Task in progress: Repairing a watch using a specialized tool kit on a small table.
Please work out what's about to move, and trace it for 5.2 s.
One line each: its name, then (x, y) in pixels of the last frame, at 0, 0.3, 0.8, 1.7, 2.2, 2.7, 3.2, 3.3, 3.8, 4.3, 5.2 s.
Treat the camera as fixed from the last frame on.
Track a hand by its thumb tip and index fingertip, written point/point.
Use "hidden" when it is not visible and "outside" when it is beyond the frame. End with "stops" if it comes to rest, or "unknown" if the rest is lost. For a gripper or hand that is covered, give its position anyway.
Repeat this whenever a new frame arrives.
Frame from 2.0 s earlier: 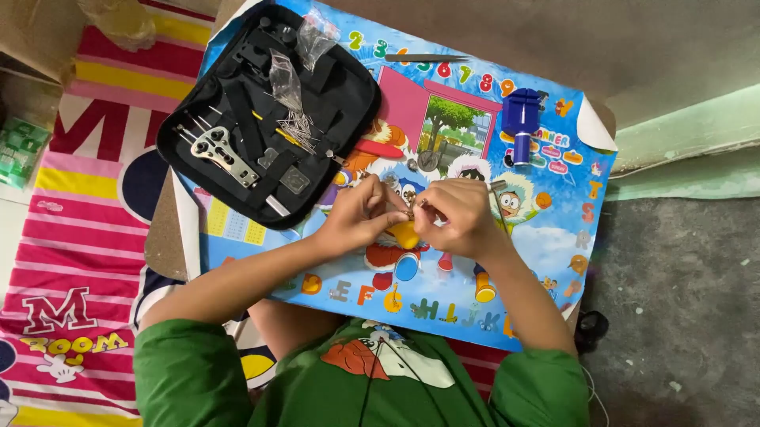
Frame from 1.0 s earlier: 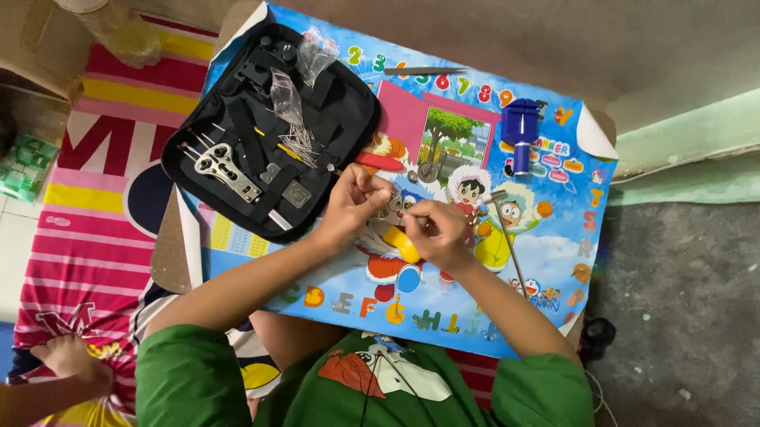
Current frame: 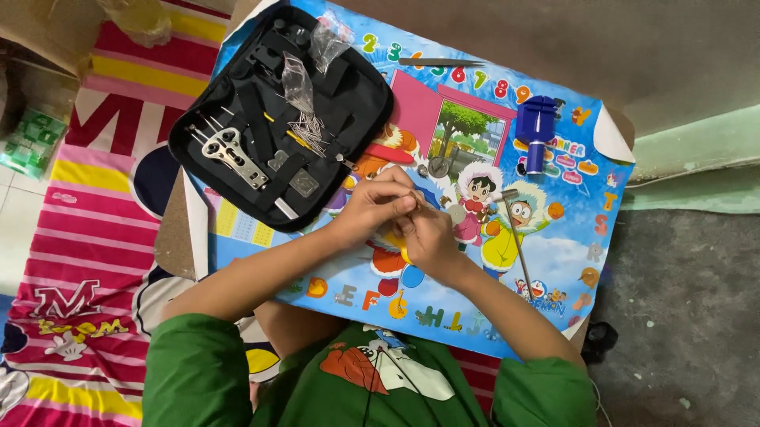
gold metal wristwatch: (418, 199) (416, 198) (420, 200) (402, 202) (408, 199) (419, 218) (416, 214) stops
left hand: (415, 203)/(420, 205) (411, 198)/(419, 203) (414, 195)/(423, 200) (368, 153)/(376, 160) (387, 196)/(389, 187) (409, 219)/(406, 214) (410, 214)/(401, 214) (411, 214)/(401, 214) (409, 211)/(396, 214) (403, 197)/(401, 192) (403, 203)/(404, 198)
right hand: (399, 211)/(396, 221) (399, 212)/(398, 213) (405, 209)/(400, 210) (392, 217)/(396, 221) (410, 199)/(410, 199) (422, 211)/(421, 216) (424, 213)/(426, 221) (421, 213)/(424, 219) (432, 216)/(434, 221) (456, 175)/(459, 176) (494, 153)/(493, 158)

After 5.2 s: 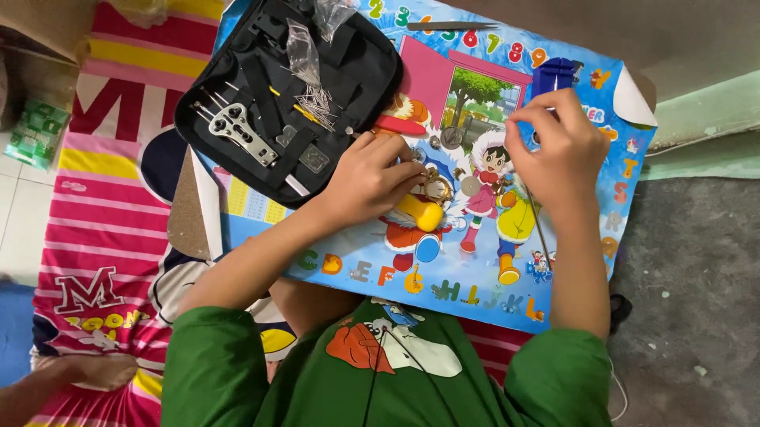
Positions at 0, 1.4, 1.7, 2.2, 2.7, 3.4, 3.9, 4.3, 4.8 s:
yellow-handled case knife: (419, 211) (419, 211) (419, 211) (419, 211) (419, 211) (419, 211) (414, 228) (419, 220) (430, 209)
left hand: (420, 173)/(421, 168) (405, 171)/(423, 164) (409, 185)/(417, 179) (423, 182)/(418, 179) (391, 145)/(414, 141) (405, 155)/(390, 151) (381, 233)/(380, 196) (383, 258)/(385, 224) (395, 313)/(392, 267)
right hand: (515, 118)/(514, 122) (563, 135)/(569, 140) (591, 141)/(596, 149) (591, 174)/(595, 181) (502, 197)/(501, 191) (454, 209)/(459, 176) (447, 248)/(460, 211) (461, 249)/(474, 217) (464, 280)/(484, 251)

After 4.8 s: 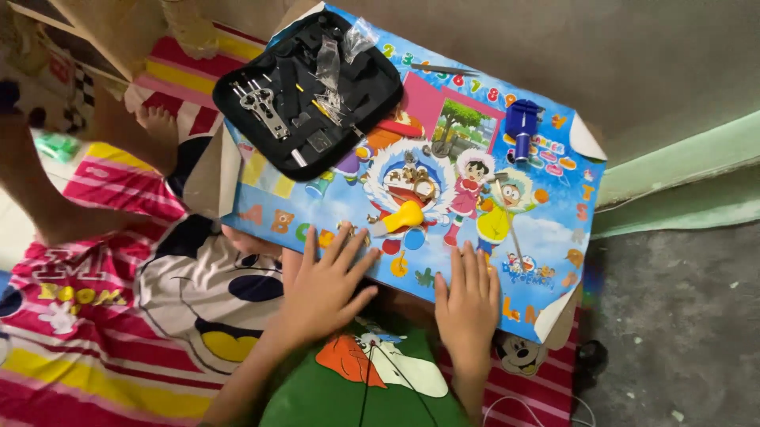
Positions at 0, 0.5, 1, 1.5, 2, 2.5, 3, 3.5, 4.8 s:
left hand: (373, 290)/(374, 246) (409, 334)/(433, 296) (459, 281)/(468, 255) (452, 262)/(462, 240) (450, 272)/(451, 245) (452, 264)/(453, 246) (455, 260)/(463, 240) (452, 255)/(451, 251) (329, 244)/(317, 243)
right hand: (439, 276)/(457, 250) (437, 287)/(468, 253) (454, 299)/(462, 253) (465, 300)/(470, 265) (478, 305)/(490, 267) (496, 302)/(497, 273) (493, 282)/(500, 255) (475, 264)/(479, 247) (448, 227)/(446, 225)

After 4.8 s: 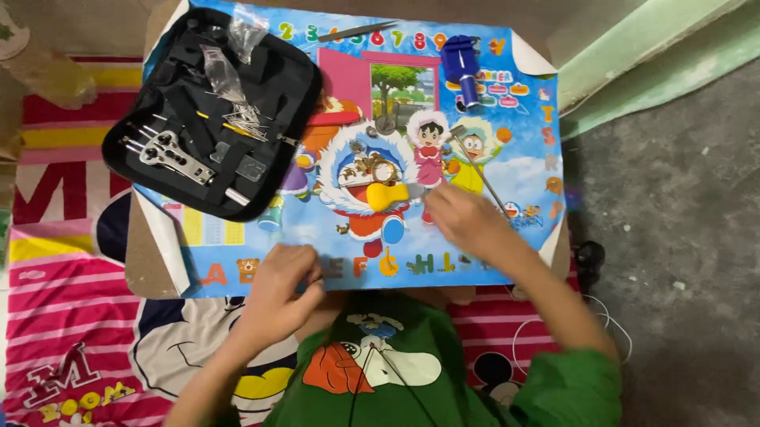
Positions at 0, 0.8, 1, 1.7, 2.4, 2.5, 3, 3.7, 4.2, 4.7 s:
gold metal wristwatch: (379, 171) (379, 171) (385, 163) (389, 163) (394, 200) (395, 206) (400, 218) (371, 177) (332, 177) (354, 186)
left hand: (321, 280)/(308, 286) (359, 201)/(352, 184) (384, 163)/(383, 160) (385, 151)/(393, 143) (387, 190)/(386, 191) (392, 194)/(394, 197) (387, 200)/(393, 205) (368, 168)/(366, 174) (326, 136)/(343, 147) (354, 168)/(358, 164)
right hand: (433, 205)/(429, 204) (506, 180)/(507, 166) (523, 174)/(525, 171) (507, 155)/(500, 162) (414, 199)/(408, 189) (407, 210)/(402, 196) (400, 210)/(416, 214) (433, 180)/(447, 201) (435, 168)/(436, 151) (432, 166)/(425, 159)

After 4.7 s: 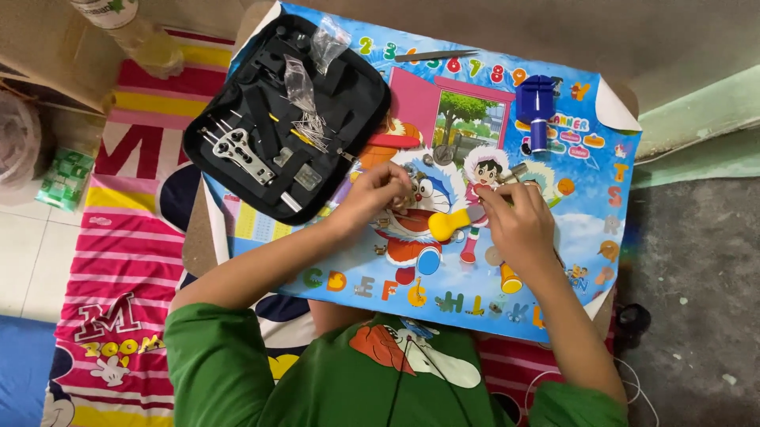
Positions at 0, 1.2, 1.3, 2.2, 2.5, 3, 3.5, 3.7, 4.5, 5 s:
gold metal wristwatch: (400, 199) (414, 216) (415, 218) (421, 223) (419, 222) (418, 222) (395, 180) (395, 175) (383, 168) (385, 169)
yellow-handled case knife: (449, 222) (449, 222) (449, 222) (449, 222) (449, 222) (449, 222) (440, 228) (435, 213) hidden hidden
left hand: (407, 188)/(412, 185) (433, 232)/(423, 208) (430, 238)/(422, 212) (428, 235)/(420, 212) (427, 238)/(417, 213) (426, 237)/(414, 213) (402, 186)/(379, 166) (401, 180)/(373, 160) (393, 176)/(363, 163) (393, 179)/(364, 165)
right hand: (486, 199)/(480, 191) (475, 208)/(470, 210) (465, 218)/(463, 219) (442, 227)/(445, 225) (440, 225)/(442, 225) (437, 227)/(438, 225) (443, 222)/(448, 209) (443, 204)/(445, 197) (422, 171)/(418, 159) (423, 165)/(427, 157)

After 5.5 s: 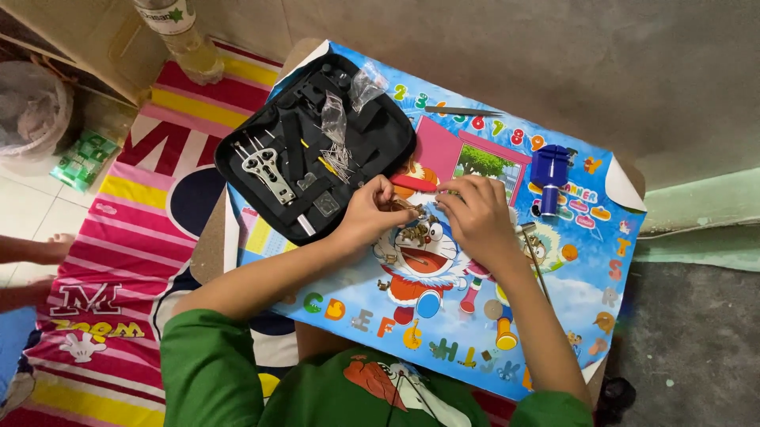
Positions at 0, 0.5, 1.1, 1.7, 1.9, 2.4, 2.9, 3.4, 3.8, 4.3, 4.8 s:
right hand: (436, 200)/(439, 200) (438, 196)/(439, 201) (433, 209)/(441, 199) (466, 206)/(467, 201) (465, 203)/(468, 203) (458, 201)/(466, 202) (462, 196)/(469, 198) (461, 192)/(465, 194) (468, 194)/(467, 199) (477, 190)/(465, 196) (468, 191)/(462, 196)

